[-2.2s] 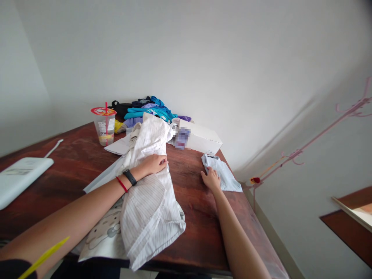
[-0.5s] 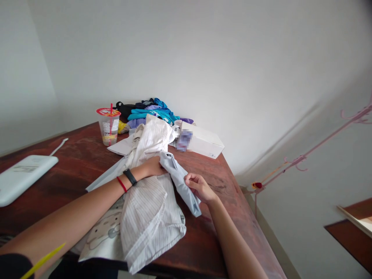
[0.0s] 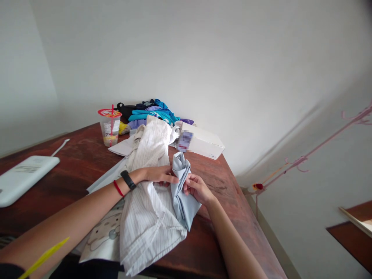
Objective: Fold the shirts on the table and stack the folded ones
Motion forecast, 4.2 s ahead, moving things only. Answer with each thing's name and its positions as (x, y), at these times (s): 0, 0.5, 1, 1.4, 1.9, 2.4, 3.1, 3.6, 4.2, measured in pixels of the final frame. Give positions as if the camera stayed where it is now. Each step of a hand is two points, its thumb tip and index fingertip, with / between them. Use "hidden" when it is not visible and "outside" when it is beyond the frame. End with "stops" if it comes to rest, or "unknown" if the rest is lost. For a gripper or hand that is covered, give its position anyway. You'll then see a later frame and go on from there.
left hand: (179, 183)/(175, 185) (181, 174)/(170, 184) (181, 176)/(175, 185) (181, 172)/(169, 185) stops
right hand: (186, 181)/(186, 184) (190, 174)/(191, 164) (191, 178)/(188, 167) (190, 180)/(193, 179) (188, 181)/(189, 180) stops

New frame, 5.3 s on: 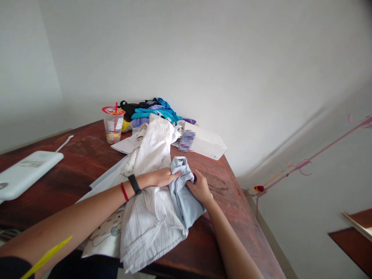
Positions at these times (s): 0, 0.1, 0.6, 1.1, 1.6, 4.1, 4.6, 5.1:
light blue collared shirt: (186, 192) (186, 192) (186, 192) (186, 192) (185, 192) (155, 196) (155, 196) (162, 202)
left hand: (183, 172)/(174, 184) (183, 172)/(175, 184) (183, 173)/(175, 184) (183, 172)/(175, 183) (183, 172)/(173, 185) (150, 129)/(162, 136) (145, 124)/(152, 127) (155, 139)/(156, 142)
right hand: (189, 181)/(191, 181) (189, 181)/(191, 181) (189, 181)/(191, 180) (189, 181)/(190, 180) (189, 181)/(190, 180) (196, 180)/(182, 179) (173, 191)/(170, 179) (188, 193)/(187, 200)

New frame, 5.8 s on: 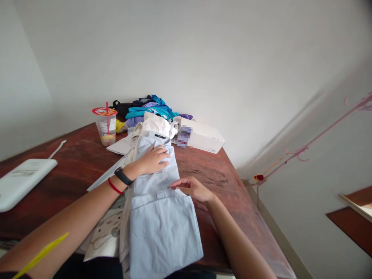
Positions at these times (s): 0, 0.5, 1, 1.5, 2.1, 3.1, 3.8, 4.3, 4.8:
light blue collared shirt: (162, 203) (160, 204) (162, 207) (157, 208) (158, 211) (159, 206) stops
left hand: (168, 162)/(171, 158) (168, 163)/(170, 160) (168, 163)/(170, 160) (168, 163)/(170, 160) (168, 163)/(170, 160) (164, 150)/(169, 148) (166, 155)/(169, 157) (176, 167)/(165, 174) unknown
right hand: (175, 189)/(169, 187) (180, 188)/(167, 199) (202, 187)/(184, 219) (174, 180)/(172, 188) (174, 181)/(170, 189) (172, 181)/(170, 189) (170, 189)/(168, 190) (171, 207)/(160, 193) (169, 198)/(165, 190)

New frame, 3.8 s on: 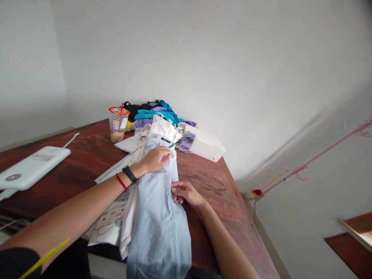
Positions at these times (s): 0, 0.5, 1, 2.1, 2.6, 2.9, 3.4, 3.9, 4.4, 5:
left hand: (171, 157)/(173, 159) (179, 169)/(168, 175) unknown
right hand: (171, 189)/(168, 190) (171, 205)/(162, 191) (171, 197)/(166, 189) (169, 197)/(165, 190) (169, 197)/(165, 190) (169, 197)/(165, 191) (169, 196)/(165, 191) (169, 197)/(165, 191) (167, 197)/(163, 192) (166, 199)/(162, 193)

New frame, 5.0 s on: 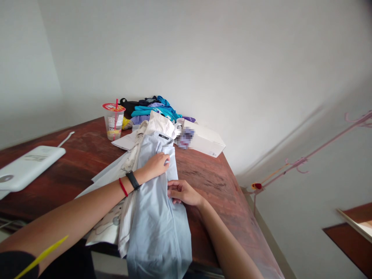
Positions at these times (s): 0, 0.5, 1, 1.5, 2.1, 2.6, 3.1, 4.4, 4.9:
left hand: (167, 163)/(169, 163) (168, 163)/(169, 164) (166, 155)/(168, 156) (157, 134)/(158, 129) (158, 141)/(157, 137) (159, 146)/(160, 144) (160, 149)/(163, 148) (163, 154)/(164, 155) (173, 175)/(176, 168)
right hand: (165, 196)/(161, 190) (165, 195)/(162, 189) (162, 199)/(159, 188) (161, 198)/(161, 192) (168, 185)/(180, 194) (180, 180)/(182, 165) (185, 179)/(186, 163) (203, 169)/(200, 164) (187, 176)/(183, 171)

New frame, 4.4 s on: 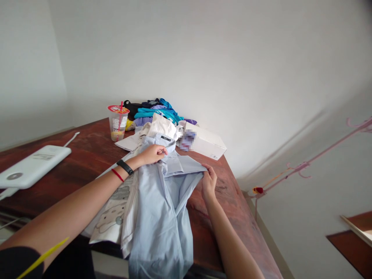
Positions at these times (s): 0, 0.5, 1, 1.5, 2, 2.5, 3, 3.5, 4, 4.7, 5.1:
left hand: (165, 156)/(166, 156) (174, 177)/(178, 169) (171, 171)/(172, 172) (174, 165)/(172, 169) (163, 139)/(164, 142) unknown
right hand: (204, 171)/(201, 166) (188, 178)/(185, 173) (192, 171)/(190, 172) (194, 170)/(193, 173) (202, 169)/(204, 175) (210, 171)/(213, 168) (176, 185)/(175, 176) (204, 169)/(203, 170) (183, 178)/(182, 180) (186, 178)/(189, 186) (184, 180)/(189, 188)

